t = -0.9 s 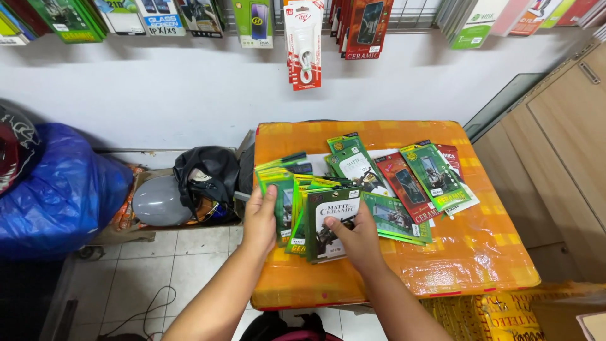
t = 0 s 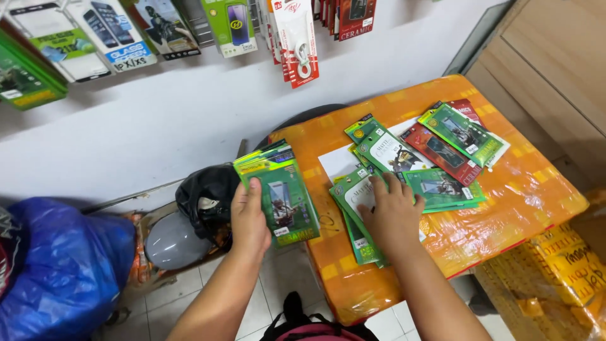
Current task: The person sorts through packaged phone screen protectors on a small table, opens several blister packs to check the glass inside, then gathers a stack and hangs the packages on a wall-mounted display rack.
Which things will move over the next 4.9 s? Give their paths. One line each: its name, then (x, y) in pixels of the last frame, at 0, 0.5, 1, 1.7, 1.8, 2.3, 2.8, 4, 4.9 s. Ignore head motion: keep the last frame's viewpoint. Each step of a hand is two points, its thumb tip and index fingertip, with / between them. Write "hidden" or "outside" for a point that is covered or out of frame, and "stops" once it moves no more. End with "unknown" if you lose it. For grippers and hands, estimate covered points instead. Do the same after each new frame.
stack of green screen protector packs: (276, 197) (326, 179) (304, 106) (216, 35) (214, 33) (198, 19) (196, 13) (203, 9) (186, 9)
white and green Matte Ceramic pack: (365, 204) (404, 216) (404, 216) hidden hidden hidden hidden hidden hidden
green ceramic screen protector pack: (282, 204) (331, 179) (290, 80) outside outside outside outside outside outside
green ceramic screen protector pack labeled V21E: hidden hidden hidden (222, 41) (220, 40) (204, 25) (202, 19) (210, 10) outside
left hand: (253, 181)/(262, 172) (305, 158)/(320, 152) (296, 136)/(306, 99) (205, 57)/(199, 13) (203, 55)/(200, 14) (189, 45)/(184, 0) (189, 41)/(184, 4) (193, 36)/outside (178, 22)/outside
right hand: (361, 209)/(373, 178) (336, 200)/(359, 161) (322, 118)/(344, 86) outside outside outside outside (218, 10)/outside outside

